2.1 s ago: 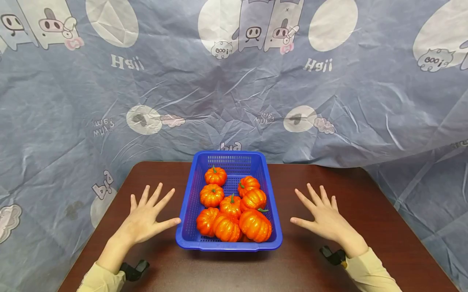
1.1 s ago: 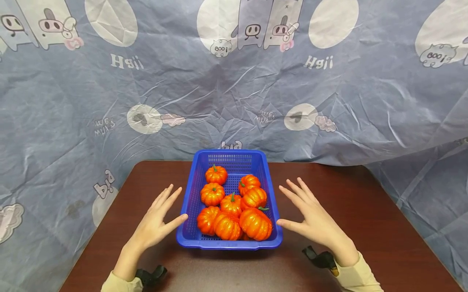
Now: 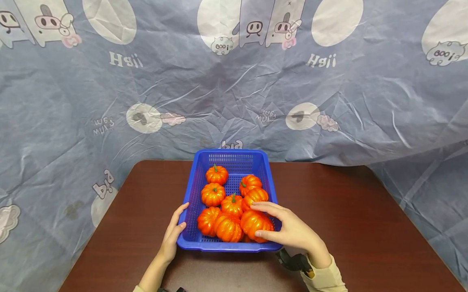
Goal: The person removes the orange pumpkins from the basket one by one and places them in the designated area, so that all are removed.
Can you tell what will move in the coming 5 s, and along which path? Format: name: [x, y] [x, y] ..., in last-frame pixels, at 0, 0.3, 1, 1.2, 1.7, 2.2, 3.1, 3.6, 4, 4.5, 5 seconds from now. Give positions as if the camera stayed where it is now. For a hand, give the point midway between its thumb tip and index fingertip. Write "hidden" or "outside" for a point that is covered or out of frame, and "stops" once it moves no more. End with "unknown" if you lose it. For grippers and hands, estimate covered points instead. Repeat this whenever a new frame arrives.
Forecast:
orange pumpkin: [256, 225] [257, 226] [261, 220] [265, 216] [280, 199] [294, 189] [294, 195] [293, 188] [292, 184] stops
right hand: [259, 222] [259, 224] [268, 213] [273, 209] [295, 192] [308, 187] [305, 196] [304, 192] [304, 189] [308, 184] [302, 179]

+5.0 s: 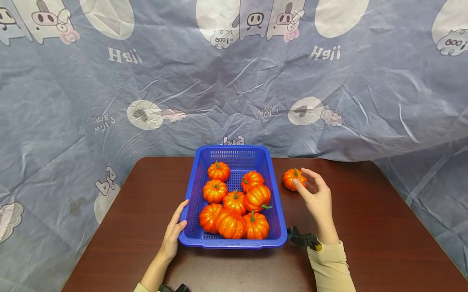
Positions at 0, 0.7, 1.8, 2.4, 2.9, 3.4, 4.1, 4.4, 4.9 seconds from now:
orange pumpkin: [257, 199] [257, 199] [256, 198] [255, 196] [264, 183] [285, 178] [314, 179] [320, 183] [322, 194]
right hand: [304, 175] [284, 183] [260, 195] [260, 193] [277, 176] [303, 172] [333, 179] [339, 184] [340, 192]

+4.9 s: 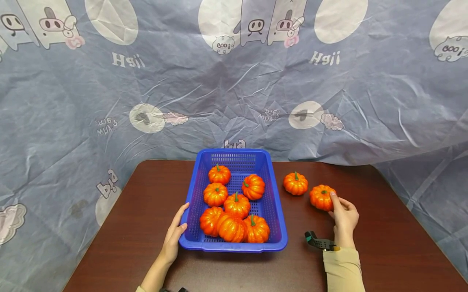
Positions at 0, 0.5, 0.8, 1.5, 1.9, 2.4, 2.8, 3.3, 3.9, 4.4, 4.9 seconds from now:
orange pumpkin: [322, 198] [322, 192] [321, 189] [319, 184] stops
right hand: [340, 196] [339, 196] [334, 197] [330, 194] [334, 191] [335, 178] [317, 174] [286, 176] [253, 197] [238, 207] [231, 216]

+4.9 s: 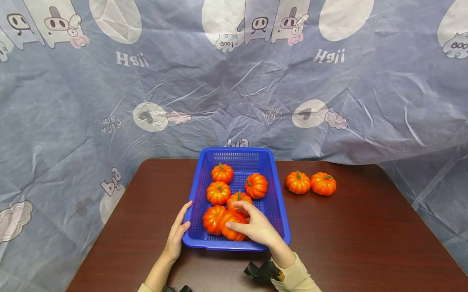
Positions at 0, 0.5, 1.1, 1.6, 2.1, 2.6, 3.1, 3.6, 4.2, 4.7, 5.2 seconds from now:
orange pumpkin: [233, 226] [235, 225] [249, 210] [275, 196] [300, 186] [328, 187] [346, 194] [347, 205] [353, 204] [351, 196] [350, 189]
right hand: [234, 215] [236, 216] [255, 200] [286, 188] [312, 181] [341, 182] [361, 192] [359, 204] [361, 210] [358, 204] [359, 197]

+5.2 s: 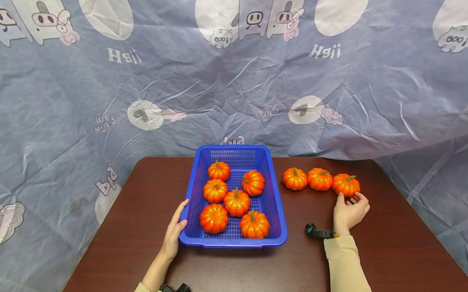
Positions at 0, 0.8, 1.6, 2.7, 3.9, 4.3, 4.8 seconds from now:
orange pumpkin: [253, 182] [253, 182] [253, 182] [253, 182] [251, 188] [252, 186] [252, 170]
right hand: [355, 193] [356, 188] [326, 154] [252, 165] [255, 183] [254, 184] [257, 166]

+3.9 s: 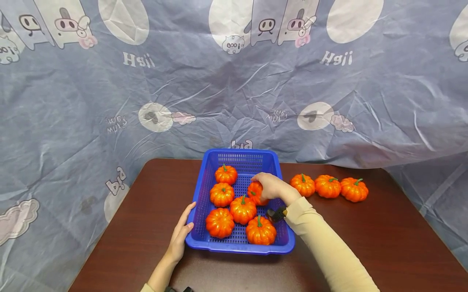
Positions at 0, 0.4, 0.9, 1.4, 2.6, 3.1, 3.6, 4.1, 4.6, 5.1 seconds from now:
orange pumpkin: [258, 193] [259, 192] [260, 176] [278, 169] [311, 191] [311, 201] [311, 206] stops
right hand: [262, 189] [261, 189] [265, 171] [286, 165] [322, 189] [322, 197] [321, 201] [322, 204] [329, 183] [311, 165]

